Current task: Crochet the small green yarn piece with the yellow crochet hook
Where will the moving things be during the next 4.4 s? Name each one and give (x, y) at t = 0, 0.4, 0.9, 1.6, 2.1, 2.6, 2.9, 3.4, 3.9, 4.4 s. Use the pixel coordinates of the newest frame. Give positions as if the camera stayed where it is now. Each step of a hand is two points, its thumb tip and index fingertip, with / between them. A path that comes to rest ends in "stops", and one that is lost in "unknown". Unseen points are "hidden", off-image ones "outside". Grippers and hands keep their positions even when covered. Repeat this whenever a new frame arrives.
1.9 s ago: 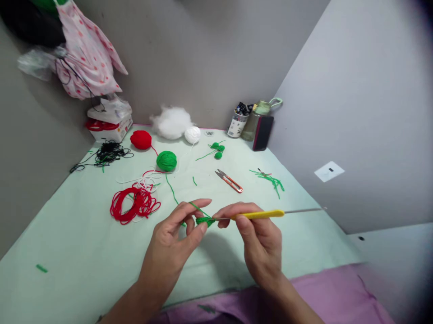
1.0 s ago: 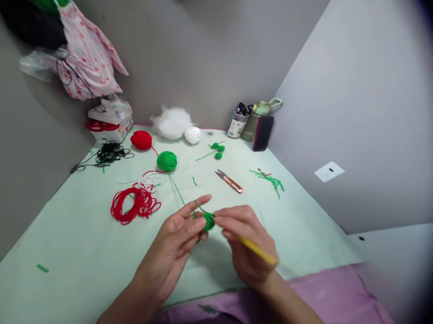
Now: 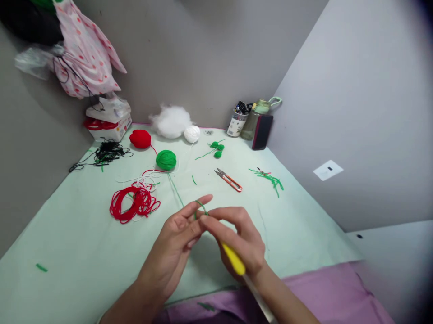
yellow-handled crochet hook: (237, 263) (250, 211) (260, 221) (267, 221) (250, 198) (265, 221) (266, 215) (235, 273) (245, 247) (252, 214)
small green crochet piece: (201, 216) (209, 219) (200, 217) (202, 216) (205, 222) (202, 219) (203, 218) (203, 219) (200, 218) (208, 222)
left hand: (209, 211)/(207, 194) (209, 214)/(209, 198) (204, 213)/(200, 195) (206, 210)/(203, 197) (209, 215)/(205, 195) (203, 218)/(200, 198) (203, 220)/(202, 199) (205, 216)/(201, 195) (209, 216)/(204, 194) (209, 218)/(207, 200)
right hand: (218, 225)/(203, 221) (224, 209)/(213, 211) (229, 217)/(213, 216) (233, 214)/(221, 215) (236, 200)/(224, 210) (232, 218)/(219, 219) (236, 216)/(222, 219) (217, 235)/(201, 231) (216, 226)/(204, 220) (225, 212)/(214, 215)

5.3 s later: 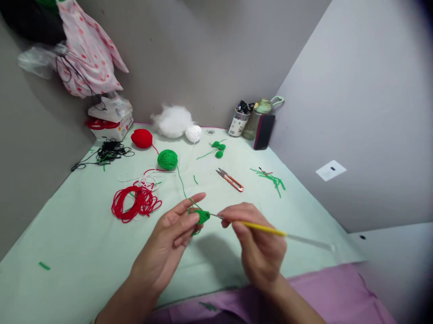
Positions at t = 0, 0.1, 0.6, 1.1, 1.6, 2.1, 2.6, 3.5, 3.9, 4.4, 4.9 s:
yellow-handled crochet hook: (267, 229) (267, 213) (263, 231) (256, 209) (253, 207) (259, 207) (254, 203) (268, 239) (258, 258) (266, 213) (264, 207)
small green crochet piece: (202, 216) (204, 218) (204, 218) (205, 224) (212, 224) (206, 223) (207, 224) (204, 219) (204, 218) (211, 223) (207, 221)
left hand: (207, 212)/(207, 196) (206, 212)/(205, 194) (209, 210)/(209, 196) (208, 217)/(211, 195) (209, 216)/(212, 199) (207, 220)/(207, 201) (207, 220)/(208, 202) (206, 221)/(206, 203) (212, 222)/(210, 206) (209, 214)/(207, 195) (208, 218)/(206, 200)
right hand: (230, 222)/(217, 218) (238, 213)/(225, 215) (227, 220)/(216, 215) (234, 209)/(225, 211) (233, 208)/(223, 213) (238, 209)/(226, 216) (240, 204)/(228, 210) (227, 228)/(217, 227) (218, 231)/(205, 229) (240, 212)/(229, 216) (239, 210)/(227, 215)

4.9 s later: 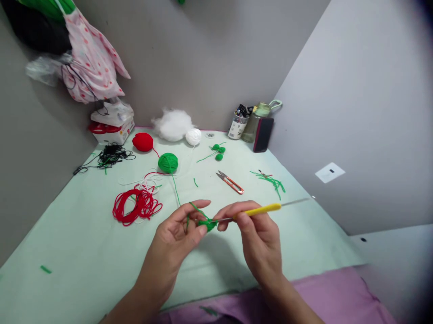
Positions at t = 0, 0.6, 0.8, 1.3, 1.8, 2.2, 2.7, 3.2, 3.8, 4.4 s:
yellow-handled crochet hook: (262, 210) (273, 278) (292, 227) (279, 208) (234, 169) (216, 156) (210, 160) (217, 192) (236, 182) (250, 198)
small green crochet piece: (207, 224) (216, 233) (222, 232) (209, 215) (194, 182) (188, 182) (186, 178) (184, 182) (191, 196) (200, 215)
left hand: (208, 221)/(206, 203) (218, 225)/(212, 199) (224, 224)/(219, 200) (216, 206)/(214, 190) (197, 175)/(197, 167) (189, 175)/(194, 165) (187, 175)/(189, 171) (189, 186)/(186, 173) (194, 191)/(198, 178) (200, 211)/(199, 190)
right hand: (238, 212)/(226, 217) (232, 238)/(218, 237) (254, 222)/(243, 228) (241, 206)/(232, 207) (213, 174)/(204, 175) (209, 158)/(202, 167) (203, 160)/(197, 169) (196, 183)/(183, 181) (213, 183)/(202, 187) (225, 200)/(214, 205)

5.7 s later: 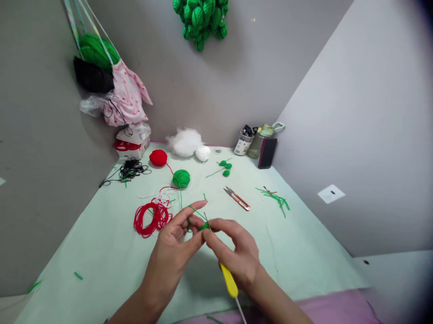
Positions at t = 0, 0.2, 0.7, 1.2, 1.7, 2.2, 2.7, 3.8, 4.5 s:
yellow-handled crochet hook: (229, 282) (221, 252) (212, 207) (202, 213) (216, 203) (243, 207) (256, 208) (235, 198) (236, 197)
small green crochet piece: (204, 228) (201, 212) (194, 214) (189, 210) (191, 211) (209, 214) (209, 208) (201, 202) (200, 205)
left hand: (212, 224)/(205, 203) (202, 206)/(205, 196) (195, 211)/(200, 204) (189, 209)/(194, 205) (192, 209)/(195, 198) (209, 212)/(211, 197) (214, 201)/(216, 194) (204, 206)/(205, 196) (202, 201)/(203, 192)
right hand: (213, 236)/(198, 233) (208, 224)/(193, 217) (198, 209)/(190, 204) (192, 215)/(186, 207) (199, 204)/(191, 204) (225, 208)/(217, 212) (231, 205)/(224, 202) (217, 200)/(208, 200) (223, 198)/(215, 198)

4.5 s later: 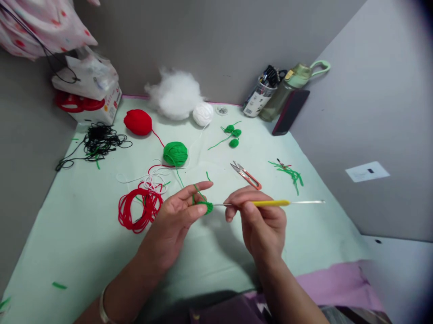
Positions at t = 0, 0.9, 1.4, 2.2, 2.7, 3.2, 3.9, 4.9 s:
yellow-handled crochet hook: (269, 203) (266, 216) (282, 203) (269, 190) (267, 196) (267, 185) (286, 220) (263, 252)
small green crochet piece: (206, 207) (216, 210) (216, 204) (217, 203) (225, 205) (219, 205) (215, 205) (219, 204)
left hand: (209, 202)/(209, 184) (224, 210)/(218, 186) (220, 197)/(217, 181) (220, 197)/(212, 173) (227, 199)/(220, 176) (222, 203)/(217, 179) (220, 207)/(222, 206) (229, 200)/(228, 180)
right hand: (244, 201)/(232, 202) (234, 206)/(223, 207) (246, 198)/(237, 200) (243, 193)/(234, 196) (240, 191)/(231, 193) (255, 184)/(241, 194) (246, 211)/(230, 212) (233, 217)/(223, 209)

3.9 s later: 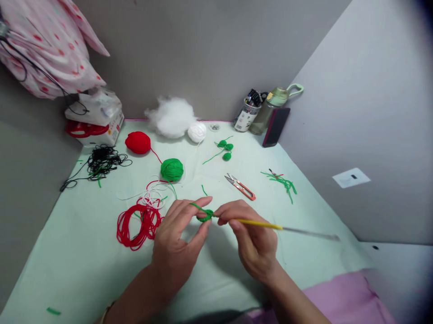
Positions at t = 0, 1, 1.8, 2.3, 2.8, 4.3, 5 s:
yellow-handled crochet hook: (267, 226) (247, 257) (258, 202) (255, 205) (267, 206) (265, 212) (254, 205)
small green crochet piece: (206, 216) (209, 215) (209, 221) (215, 219) (210, 220) (205, 231) (214, 227)
left hand: (211, 218)/(213, 217) (217, 210)/(217, 192) (215, 216)/(217, 195) (215, 215)/(215, 197) (211, 219)/(211, 199) (204, 227)/(215, 208) (217, 224)/(215, 202)
right hand: (233, 220)/(218, 222) (222, 227)/(211, 219) (241, 203)/(232, 206) (235, 204)/(226, 208) (242, 209)/(230, 216) (244, 214)/(236, 215) (242, 206)/(231, 214)

